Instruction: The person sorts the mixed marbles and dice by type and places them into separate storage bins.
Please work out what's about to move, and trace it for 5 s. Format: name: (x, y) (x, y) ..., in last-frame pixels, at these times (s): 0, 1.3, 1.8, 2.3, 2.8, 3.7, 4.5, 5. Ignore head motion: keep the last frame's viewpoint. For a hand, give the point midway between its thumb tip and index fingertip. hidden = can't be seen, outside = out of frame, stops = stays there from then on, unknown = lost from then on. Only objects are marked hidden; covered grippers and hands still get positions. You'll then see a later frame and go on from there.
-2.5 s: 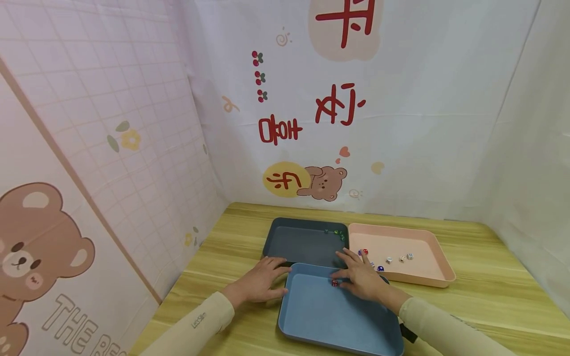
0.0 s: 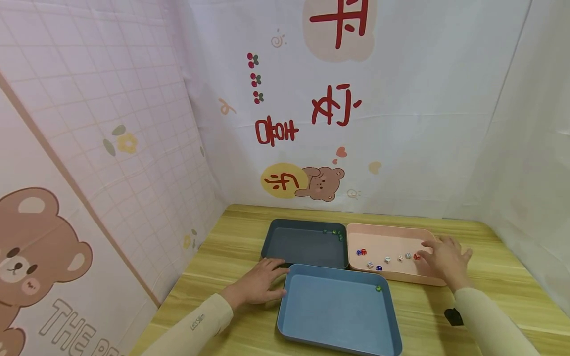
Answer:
left hand: (289, 283) (289, 283) (289, 283) (289, 284) (295, 278) (353, 272) (378, 283) (381, 286)
right hand: (422, 250) (389, 283) (392, 297) stops

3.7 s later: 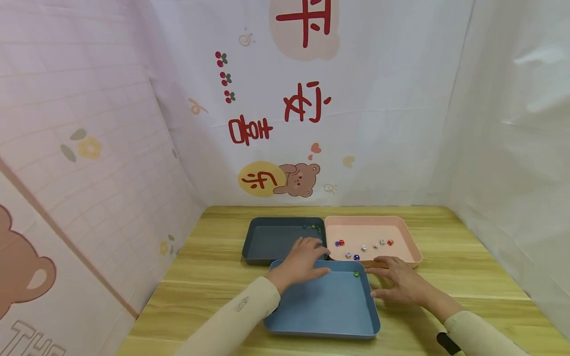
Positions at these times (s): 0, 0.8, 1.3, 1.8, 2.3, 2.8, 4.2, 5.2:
green glass marble: (356, 275) (356, 275) (356, 275) (357, 275) (356, 275) (353, 264) (278, 236) hidden
left hand: (331, 263) (355, 272) (358, 275) (359, 277) (359, 279) (355, 268) (279, 240) unknown

